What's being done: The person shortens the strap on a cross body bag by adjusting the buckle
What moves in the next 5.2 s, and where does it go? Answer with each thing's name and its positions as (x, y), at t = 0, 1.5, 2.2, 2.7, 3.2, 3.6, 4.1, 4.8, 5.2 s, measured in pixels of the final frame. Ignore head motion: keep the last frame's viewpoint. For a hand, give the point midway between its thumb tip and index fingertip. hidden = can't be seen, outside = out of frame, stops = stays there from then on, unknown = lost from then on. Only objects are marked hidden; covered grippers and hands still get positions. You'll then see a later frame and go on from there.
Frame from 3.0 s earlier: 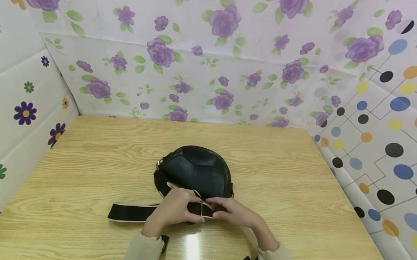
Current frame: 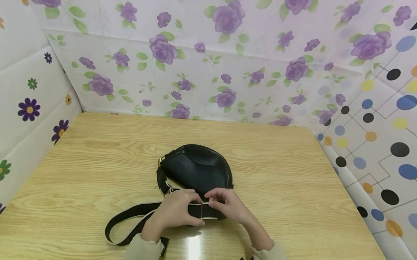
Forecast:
left hand: (201, 211) (206, 204) (209, 204) (207, 200) (194, 202) (197, 204) (197, 198) (197, 193) (207, 201)
right hand: (205, 198) (209, 206) (206, 202) (205, 199) (206, 192) (206, 189) (209, 185) (213, 184) (214, 183)

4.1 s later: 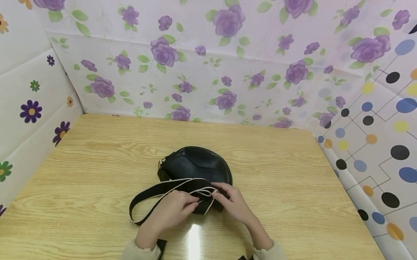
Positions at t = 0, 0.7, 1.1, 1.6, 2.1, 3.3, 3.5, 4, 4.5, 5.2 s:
left hand: (197, 200) (197, 195) (207, 203) (211, 201) (206, 191) (208, 195) (210, 196) (206, 198) (207, 197) (197, 203)
right hand: (209, 187) (213, 186) (214, 185) (217, 183) (220, 185) (213, 189) (211, 191) (208, 198) (208, 193) (213, 196)

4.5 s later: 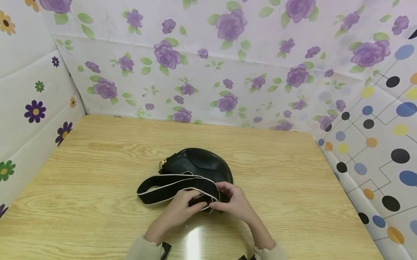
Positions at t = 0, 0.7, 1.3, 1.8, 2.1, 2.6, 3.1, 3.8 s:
left hand: (208, 198) (198, 204) (193, 204) (188, 203) (186, 202) (178, 202) (167, 201) (159, 201)
right hand: (209, 194) (215, 197) (221, 197) (226, 197) (227, 196) (229, 196) (231, 195) (232, 195)

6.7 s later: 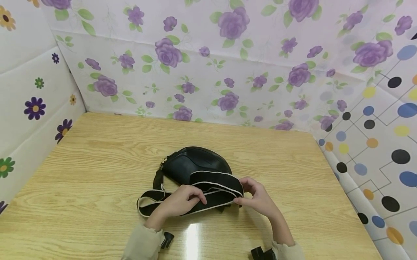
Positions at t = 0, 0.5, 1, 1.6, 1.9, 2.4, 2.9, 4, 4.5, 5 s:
left hand: (201, 199) (206, 199) (203, 200) (199, 200) (196, 199) (192, 198) (186, 198) (176, 198) (174, 199) (170, 197)

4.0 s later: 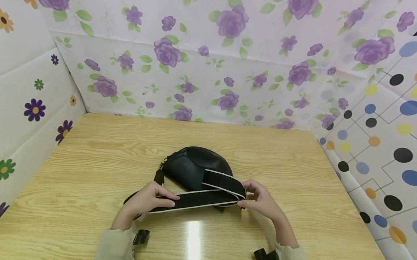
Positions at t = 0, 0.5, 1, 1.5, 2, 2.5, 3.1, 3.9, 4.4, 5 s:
left hand: (176, 199) (174, 199) (170, 198) (163, 198) (154, 198) (150, 199) (153, 199) (182, 194) (202, 197) (207, 201)

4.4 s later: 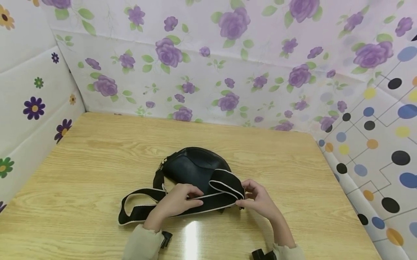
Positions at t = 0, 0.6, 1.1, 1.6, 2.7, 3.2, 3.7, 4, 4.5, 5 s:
left hand: (202, 197) (207, 201) (207, 205) (207, 205) (217, 199) (211, 200) (206, 199) (201, 197) (192, 196) (182, 195)

